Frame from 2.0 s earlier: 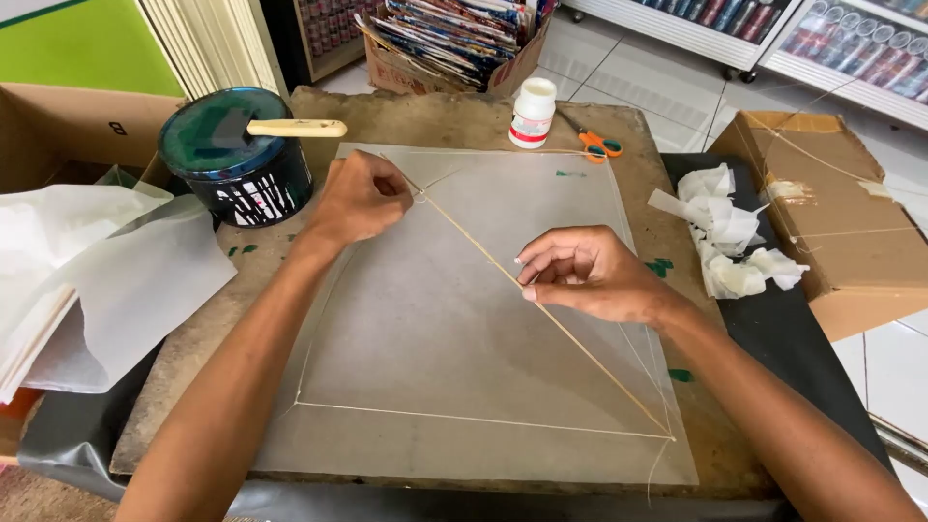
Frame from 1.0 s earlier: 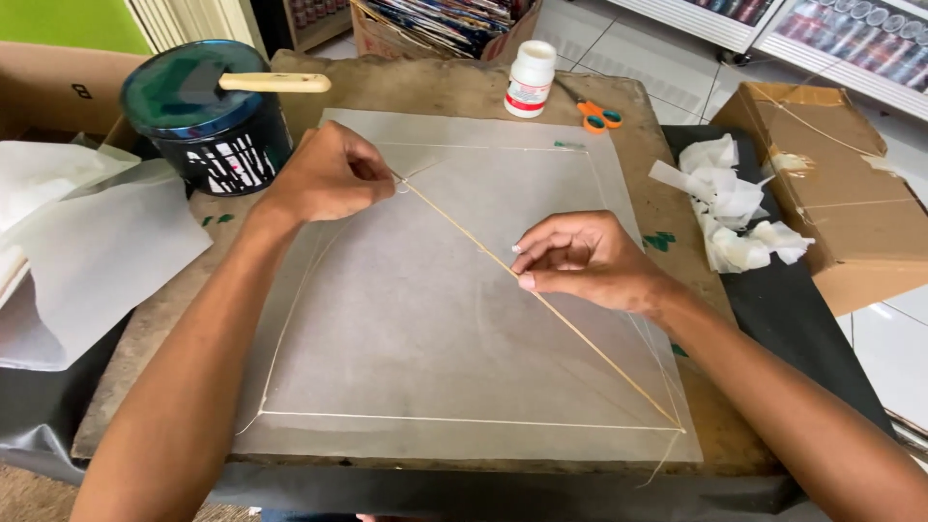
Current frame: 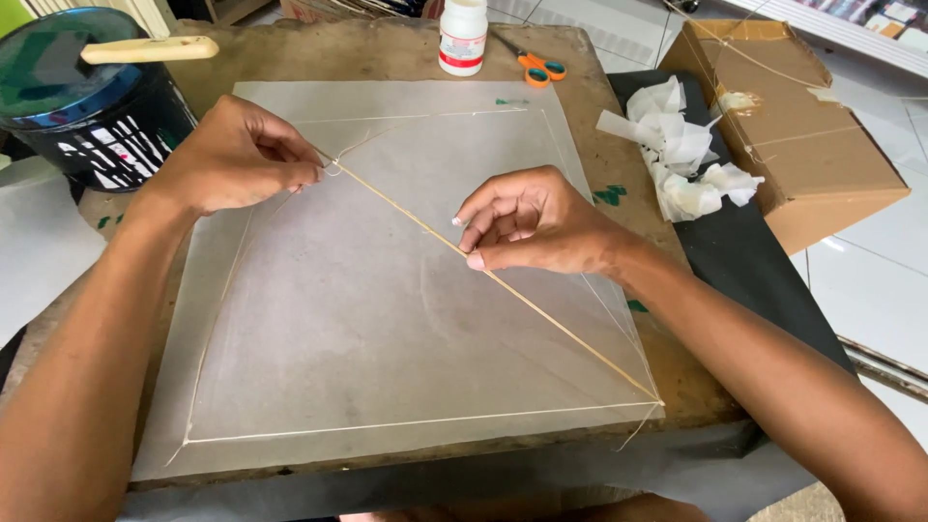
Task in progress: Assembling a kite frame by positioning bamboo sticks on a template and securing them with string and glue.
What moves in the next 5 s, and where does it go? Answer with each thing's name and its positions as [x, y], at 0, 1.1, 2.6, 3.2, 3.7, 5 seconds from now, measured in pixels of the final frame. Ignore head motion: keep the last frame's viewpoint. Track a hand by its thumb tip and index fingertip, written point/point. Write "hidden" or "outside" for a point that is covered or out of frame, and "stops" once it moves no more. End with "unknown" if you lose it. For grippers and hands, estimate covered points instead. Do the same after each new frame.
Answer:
left hand: [307, 176]/[323, 181] [319, 185]/[320, 179] [325, 191]/[328, 179] stops
right hand: [472, 266]/[456, 231] [474, 270]/[451, 232] [477, 274]/[453, 235] [479, 277]/[451, 236] stops

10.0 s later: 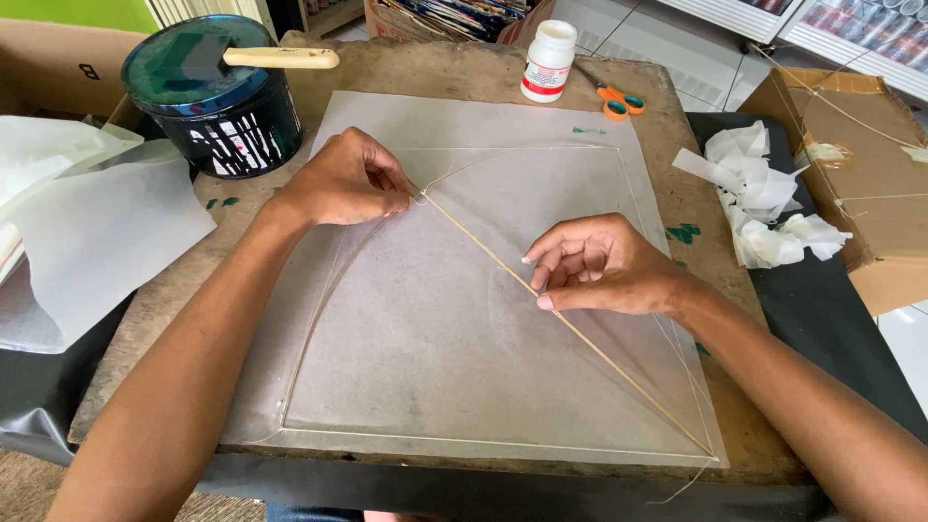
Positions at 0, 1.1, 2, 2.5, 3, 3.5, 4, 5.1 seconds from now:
left hand: [412, 206]/[412, 201] [408, 208]/[412, 203] [410, 209]/[412, 202] [412, 209]/[412, 204] [411, 208]/[411, 205] [412, 209]/[412, 202] [414, 209]/[412, 203] [438, 205]/[442, 198]
right hand: [547, 307]/[525, 268] [545, 318]/[525, 282] [580, 347]/[538, 306] [578, 349]/[540, 311] [598, 366]/[543, 324] [606, 366]/[556, 328] [611, 372]/[556, 330] [612, 375]/[562, 337]

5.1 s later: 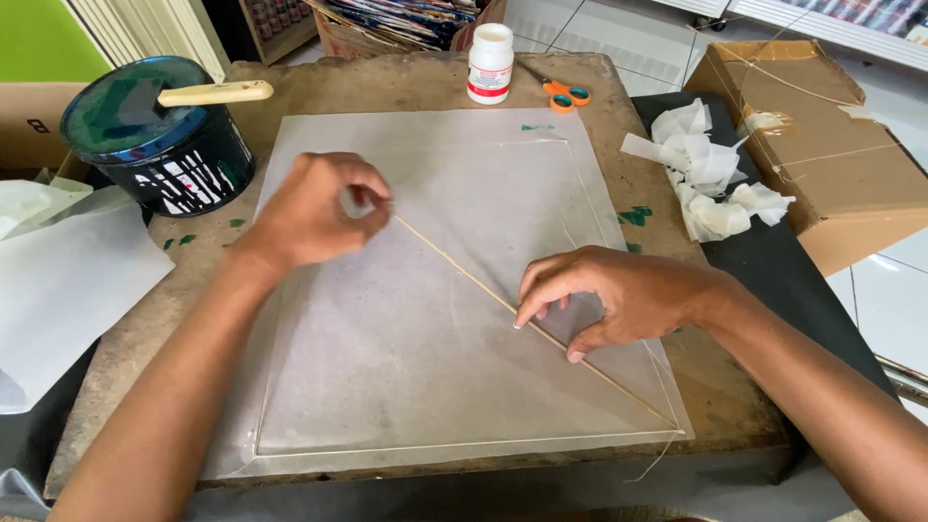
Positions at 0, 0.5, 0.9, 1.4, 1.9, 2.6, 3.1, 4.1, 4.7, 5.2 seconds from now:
bamboo and string kite frame: [470, 277] [467, 274] [469, 266] [473, 272] [483, 274] [489, 276] [491, 273] [488, 271] [475, 273] [468, 275]
left hand: [388, 217]/[391, 210] [454, 274]/[473, 266] [504, 344]/[513, 337] [506, 346]/[512, 357] [523, 376]/[541, 378] [525, 401]/[540, 392] [531, 398]/[552, 390] [524, 399]/[544, 387] [513, 391]/[531, 382] [401, 222]/[413, 209]
right hand: [571, 362]/[519, 332] [572, 360]/[528, 330] [575, 362]/[557, 351] [604, 368]/[583, 357] [622, 389]/[597, 364] [654, 414]/[608, 369] [666, 422]/[619, 386] [676, 435]/[617, 382] [637, 396]/[593, 364] [523, 297]/[504, 287]

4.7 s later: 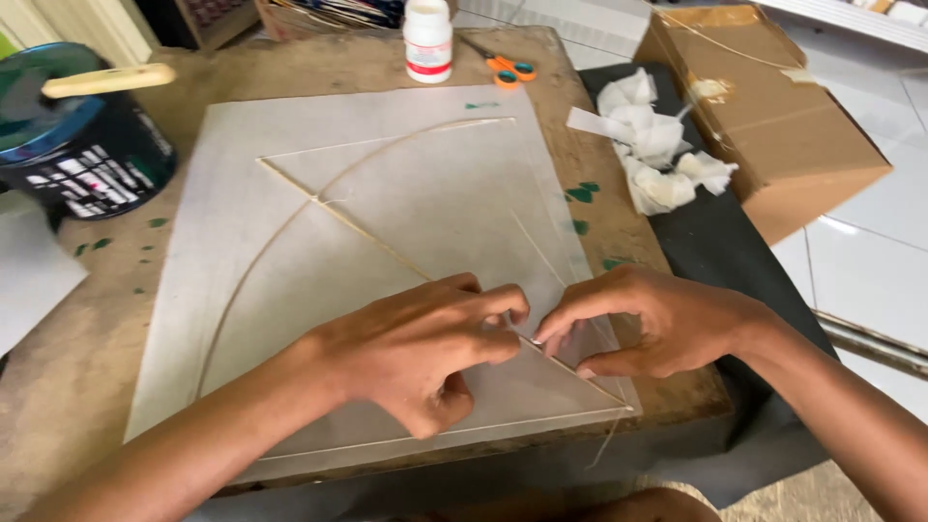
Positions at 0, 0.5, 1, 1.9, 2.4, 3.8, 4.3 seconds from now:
bamboo and string kite frame: [405, 260] [400, 263] [395, 249] stops
left hand: [450, 380]/[469, 369] [327, 210]/[338, 195] [253, 187]/[277, 141] [252, 195]/[279, 153] [257, 187]/[261, 127] [262, 157]/[252, 114] [265, 150]/[253, 120]
right hand: [576, 375]/[532, 346] [459, 281]/[438, 272] [337, 196]/[313, 189] [302, 206]/[291, 189] [301, 204]/[289, 184] [307, 197]/[288, 175] [310, 196]/[288, 182]

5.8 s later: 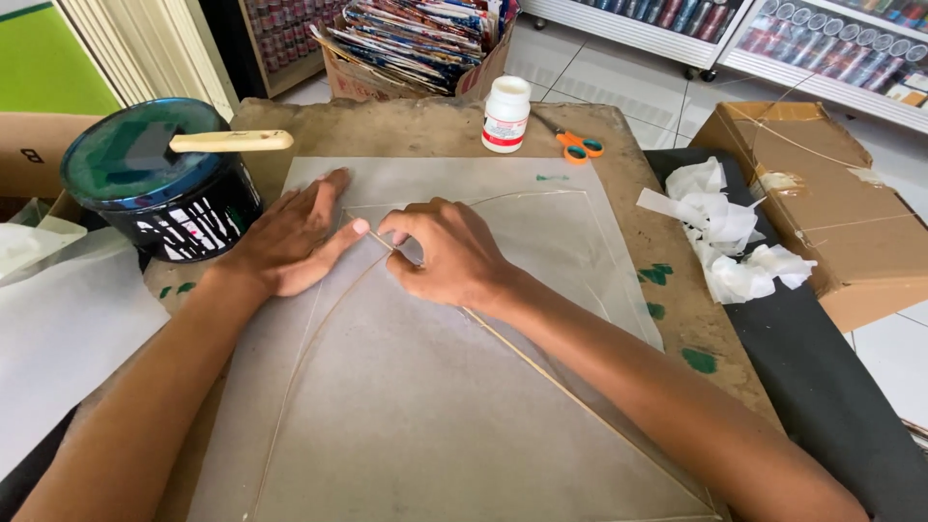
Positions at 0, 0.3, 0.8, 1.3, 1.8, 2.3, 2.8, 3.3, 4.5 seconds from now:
left hand: [367, 224]/[347, 182] [366, 206]/[345, 172] [364, 192]/[355, 166] [375, 204]/[352, 175] [375, 202]/[351, 176] [373, 203]/[350, 174] [379, 207]/[354, 174] [377, 212]/[353, 174] [390, 178]/[406, 155]

